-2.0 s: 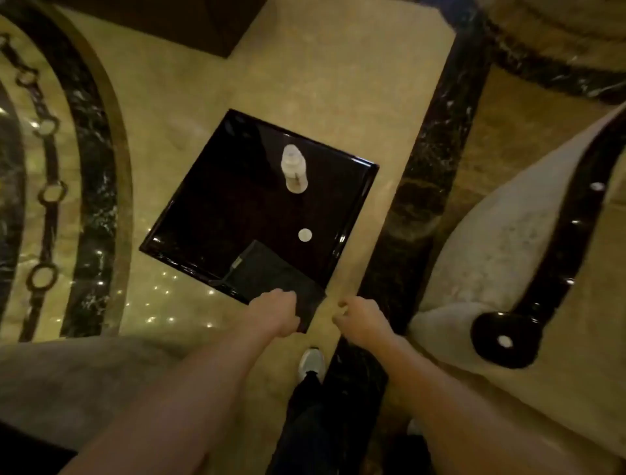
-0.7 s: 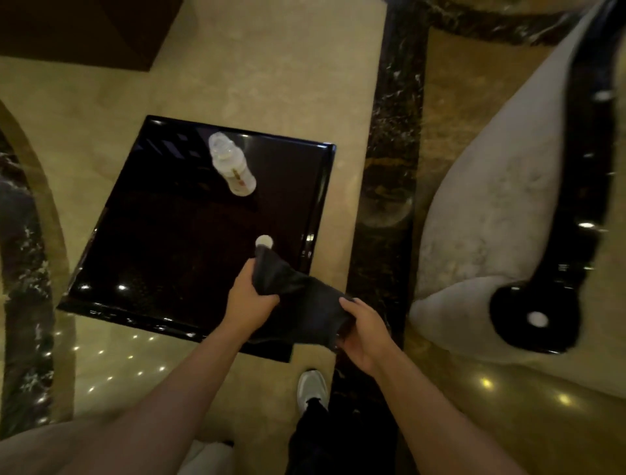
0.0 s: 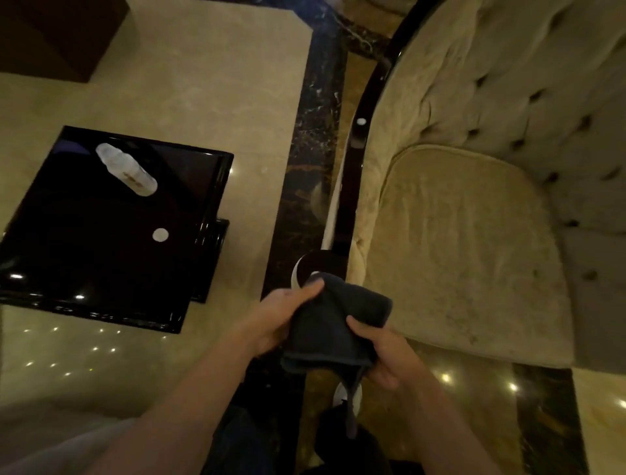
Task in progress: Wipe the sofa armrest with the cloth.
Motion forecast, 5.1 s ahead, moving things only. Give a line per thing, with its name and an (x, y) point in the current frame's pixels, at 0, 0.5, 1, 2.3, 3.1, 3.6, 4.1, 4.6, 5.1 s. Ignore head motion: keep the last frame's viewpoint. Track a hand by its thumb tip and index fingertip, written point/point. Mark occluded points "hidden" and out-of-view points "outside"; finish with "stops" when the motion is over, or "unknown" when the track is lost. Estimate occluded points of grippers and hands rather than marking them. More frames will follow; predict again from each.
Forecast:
dark gray cloth: (335, 325) (329, 260) (337, 249) (342, 194) (359, 142) (387, 63) outside outside outside
left hand: (325, 287)/(322, 297) (303, 257)/(280, 233) (335, 264)/(316, 230) (348, 272)/(303, 244) (373, 175)/(329, 152) (392, 81)/(343, 59) (436, 14)/outside outside outside
right hand: (342, 320)/(341, 305) (303, 277)/(307, 242) (307, 278)/(303, 239) (337, 173)/(342, 149) (350, 145)/(344, 137) (381, 59)/(387, 55) outside outside outside

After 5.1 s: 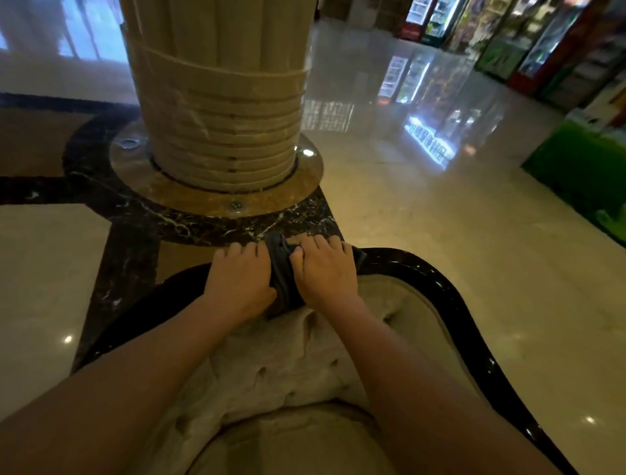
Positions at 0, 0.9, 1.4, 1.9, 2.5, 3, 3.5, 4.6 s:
dark gray cloth: (305, 269) (468, 341) (540, 450) outside outside outside outside outside
left hand: (274, 281)/(264, 250) (460, 331)/(466, 299) (508, 441)/(518, 388) outside outside outside outside outside
right hand: (301, 247)/(305, 258) (470, 322)/(469, 319) (540, 427)/(543, 421) outside outside outside outside outside

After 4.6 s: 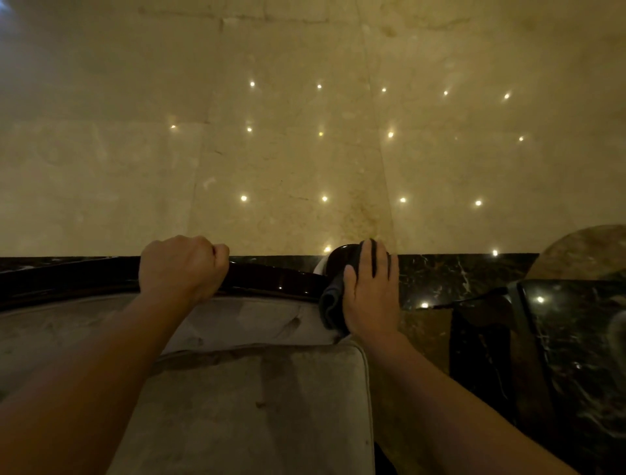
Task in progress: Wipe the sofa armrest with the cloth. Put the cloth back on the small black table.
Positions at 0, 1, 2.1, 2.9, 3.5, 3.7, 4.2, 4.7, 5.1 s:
dark gray cloth: (354, 296) (265, 276) (350, 261) (376, 360) outside outside hidden hidden hidden
left hand: (218, 248)/(205, 265) (207, 260)/(202, 271) (218, 243)/(203, 274) (244, 257)/(216, 248) outside unknown
right hand: (350, 266)/(367, 242) (234, 252)/(237, 240) (334, 221)/(340, 234) (359, 318)/(368, 332) outside unknown

